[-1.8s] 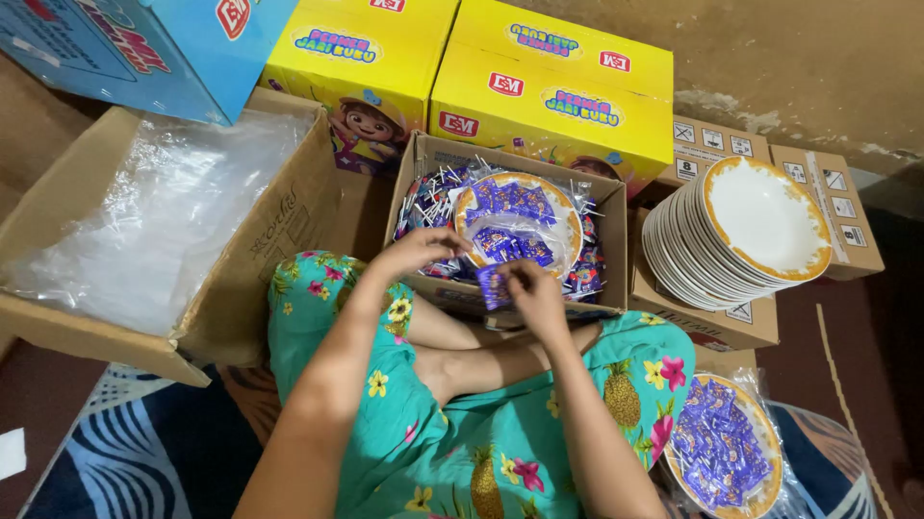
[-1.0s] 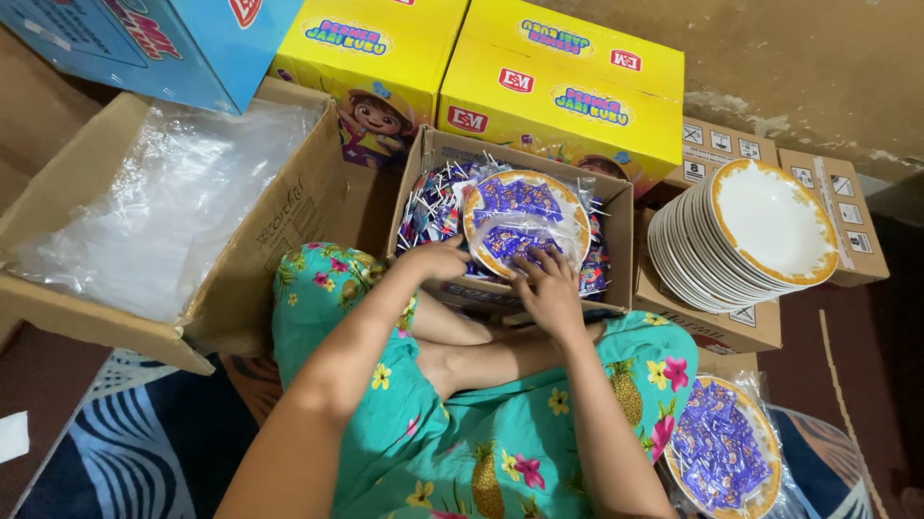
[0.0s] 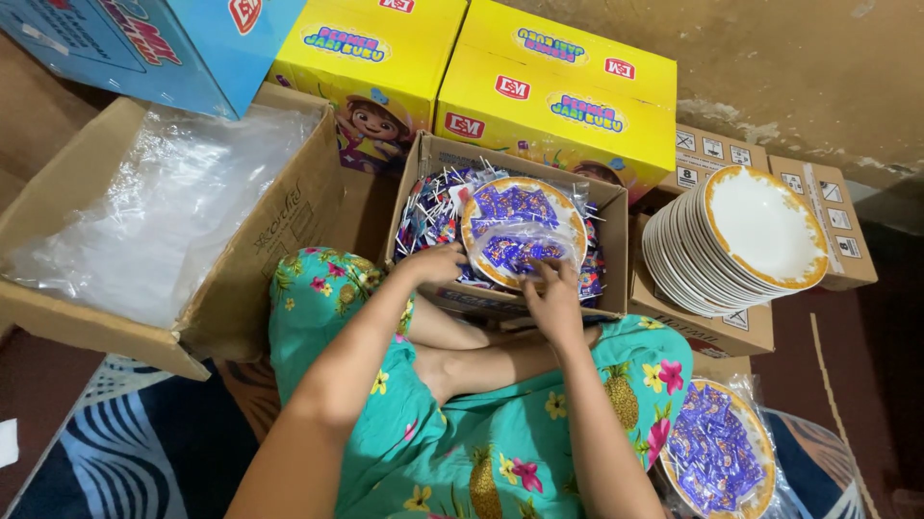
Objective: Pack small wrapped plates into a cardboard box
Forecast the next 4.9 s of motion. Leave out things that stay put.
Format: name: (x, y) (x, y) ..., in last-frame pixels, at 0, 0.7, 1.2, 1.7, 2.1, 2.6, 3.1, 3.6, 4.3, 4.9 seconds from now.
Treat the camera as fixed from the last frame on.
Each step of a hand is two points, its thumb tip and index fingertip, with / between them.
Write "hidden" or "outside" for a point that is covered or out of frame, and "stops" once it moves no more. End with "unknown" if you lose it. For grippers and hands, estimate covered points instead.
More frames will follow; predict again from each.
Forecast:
purple candy packet: hidden hidden (438, 234) (469, 253) (516, 281) (542, 264) (543, 263) hidden hidden hidden
candy packet with white and red back: (459, 198) (459, 198) (459, 198) (459, 198) (459, 198) (459, 198) (463, 194) (451, 188) (497, 251) (538, 259)
left hand: (460, 271)/(466, 267) (469, 278)/(469, 276) (447, 237)/(447, 229) (455, 248)/(452, 226) (444, 235)/(444, 216) (450, 206)/(451, 186) (460, 215)/(470, 195) (452, 205)/(451, 181) (481, 250)/(484, 229) (433, 208)/(431, 195)
right hand: (523, 279)/(530, 261) (531, 275)/(534, 260) (534, 273)/(535, 259) (489, 268)/(496, 255) (530, 276)/(518, 269) (543, 276)/(546, 259) (536, 288)/(531, 267) (528, 281)/(531, 252) (525, 269)/(524, 257) (552, 268)/(552, 262)

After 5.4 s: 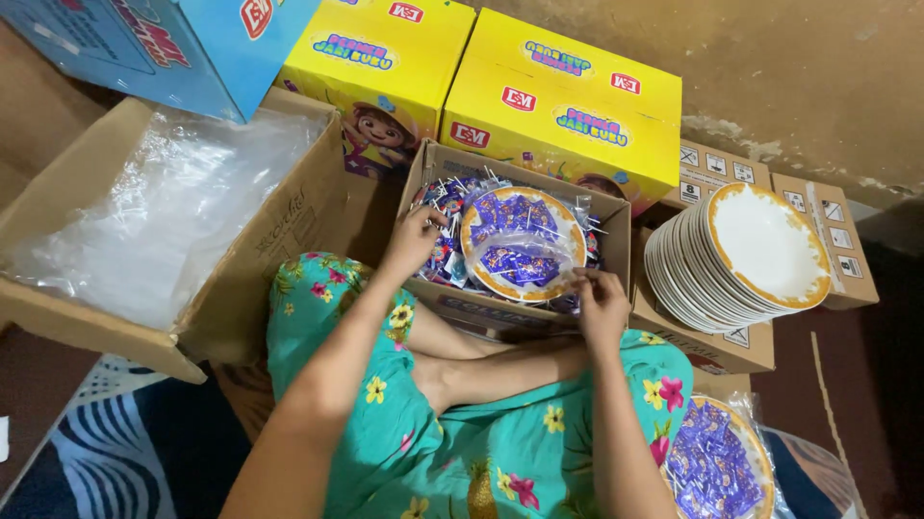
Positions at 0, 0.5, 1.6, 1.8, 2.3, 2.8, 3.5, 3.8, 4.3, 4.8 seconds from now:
left hand: (437, 232)/(449, 226) (451, 263)/(456, 247) (512, 268)/(514, 248) (503, 270)/(513, 262) (514, 300)/(497, 297) (517, 272)/(520, 266) (526, 307)/(524, 268) (542, 298)/(527, 271) (490, 284)/(505, 262) (477, 282)/(495, 247)
right hand: (581, 278)/(578, 271) (576, 292)/(584, 280) (579, 291)/(584, 280) (580, 292)/(586, 280) (578, 293)/(584, 283) (577, 292)/(582, 287) (591, 293)/(583, 283) (570, 311)/(576, 280) (563, 319)/(563, 271) (536, 304)/(540, 300)

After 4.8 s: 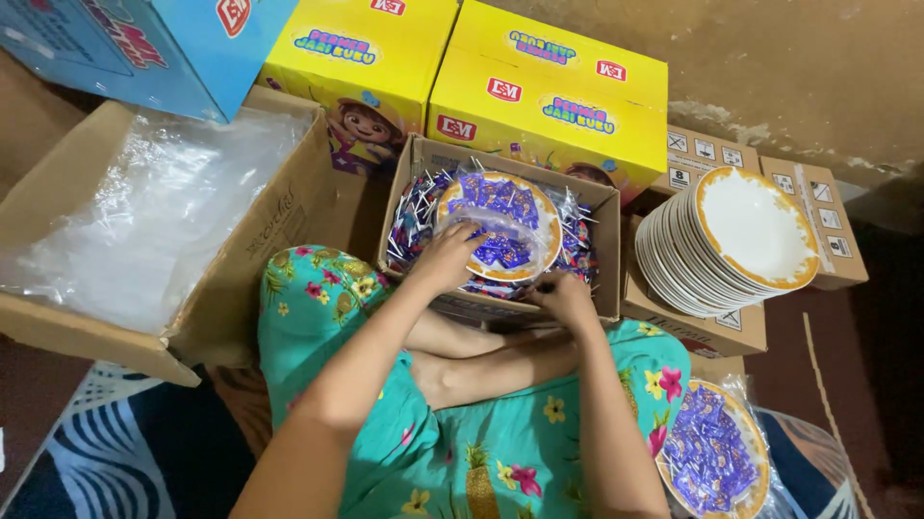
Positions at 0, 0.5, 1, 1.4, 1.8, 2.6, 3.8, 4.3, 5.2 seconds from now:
purple candy packet: hidden hidden hidden (542, 290) (560, 285) (512, 256) hidden hidden hidden
left hand: (468, 274)/(484, 238) (478, 286)/(484, 244) (480, 285)/(480, 248) (481, 287)/(480, 248) (486, 242)/(484, 234) (475, 249)/(494, 234) (471, 265)/(472, 271) (456, 238)/(461, 243) (454, 245)/(469, 235)
right hand: (528, 294)/(532, 290) (524, 296)/(526, 290) (532, 286)/(533, 288) (545, 273)/(541, 277) (568, 277)/(560, 278) (517, 271)/(516, 241) (574, 272)/(564, 259) (551, 278)/(543, 266) (585, 272)/(580, 256)

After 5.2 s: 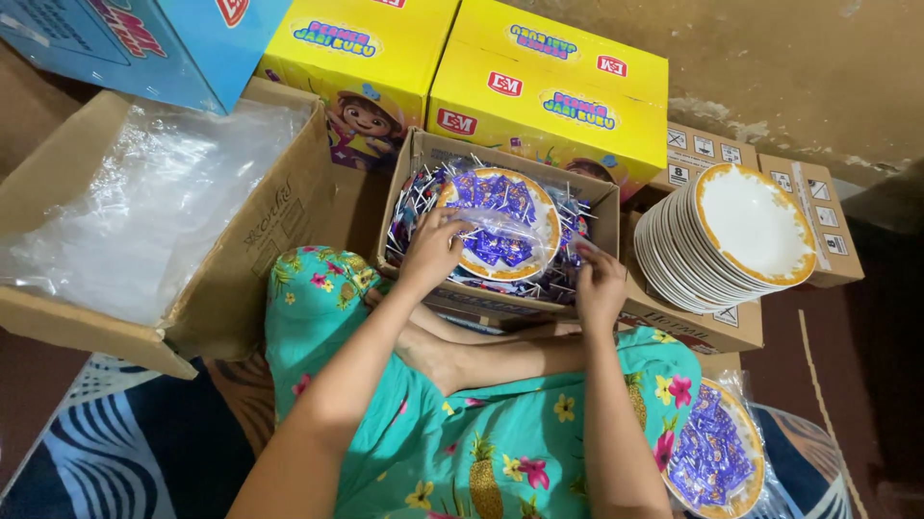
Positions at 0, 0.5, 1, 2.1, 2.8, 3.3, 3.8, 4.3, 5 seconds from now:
gold-rimmed plate in clear plastic bag: (498, 223) (499, 224) (498, 225) (497, 224) (497, 224) (498, 224) (496, 224) (513, 228) (521, 234)
purple candy packet: (575, 251) (553, 268) (517, 258) hidden hidden hidden hidden hidden hidden
left hand: (455, 241)/(471, 231) (454, 237)/(461, 229) (462, 247)/(478, 232) (504, 279)/(500, 263) (482, 248)/(491, 238) (482, 253)/(494, 246) (406, 206)/(416, 191) (439, 244)/(460, 224) (449, 241)/(463, 221)
right hand: (586, 268)/(581, 253) (557, 265)/(565, 255) (520, 275)/(518, 247) (588, 262)/(597, 242) (533, 277)/(532, 264) (549, 253)/(552, 250) (543, 279)/(552, 257) (577, 254)/(576, 253) (588, 264)/(585, 271)

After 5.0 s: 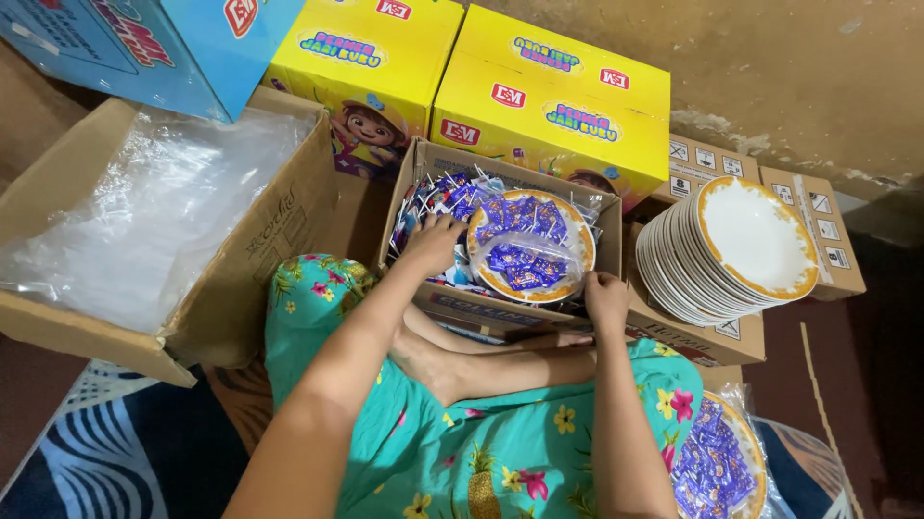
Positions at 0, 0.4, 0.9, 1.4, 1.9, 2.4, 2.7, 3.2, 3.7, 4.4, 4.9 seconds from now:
left hand: (452, 248)/(466, 228) (449, 258)/(452, 246) (437, 213)/(432, 201) (493, 270)/(491, 259) (460, 235)/(466, 233) (446, 249)/(459, 232) (444, 248)/(452, 232) (441, 243)/(454, 219) (444, 214)/(441, 199) (524, 292)/(521, 273) (480, 228)/(481, 227)
right hand: (590, 273)/(587, 280) (574, 276)/(574, 280) (578, 277)/(588, 266) (578, 277)/(587, 266) (578, 279)/(583, 266) (576, 279)/(580, 268) (575, 279)/(579, 269) (576, 279)/(580, 269) (576, 280)/(580, 270) (577, 280)/(579, 269) (514, 291)/(509, 272)

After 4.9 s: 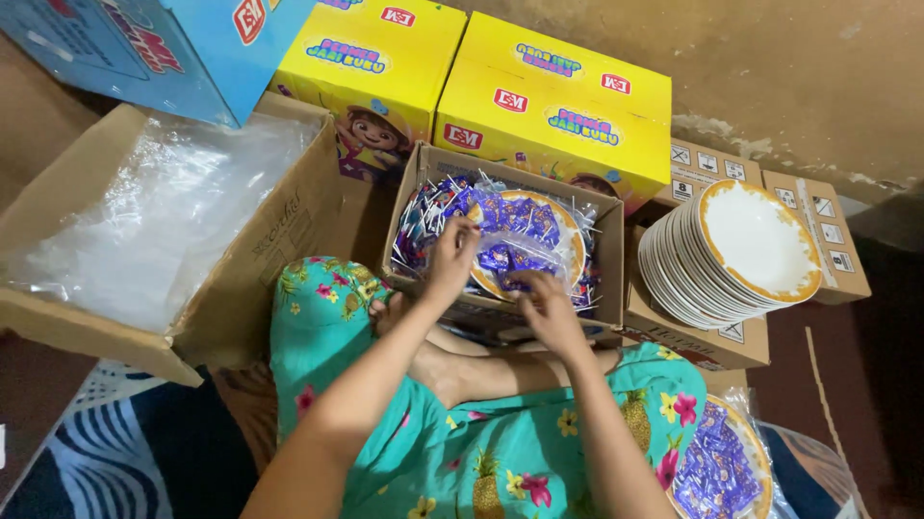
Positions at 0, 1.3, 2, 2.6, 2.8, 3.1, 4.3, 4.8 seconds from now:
purple candy packet: hidden hidden (462, 232) (457, 223) (500, 272) (508, 283) (531, 286) (532, 287)
left hand: (480, 231)/(481, 231) (467, 246)/(456, 231) (461, 243)/(462, 228) (469, 226)/(470, 216) (488, 256)/(494, 251) (494, 272)/(509, 255) (453, 256)/(464, 239) (457, 249)/(461, 232)
right hand: (514, 294)/(509, 275) (514, 279)/(531, 263) (535, 288)/(533, 283) (537, 288)/(536, 282) (511, 305)/(527, 276) (511, 306)/(514, 283) (528, 290)/(537, 278) (528, 291)/(534, 280)

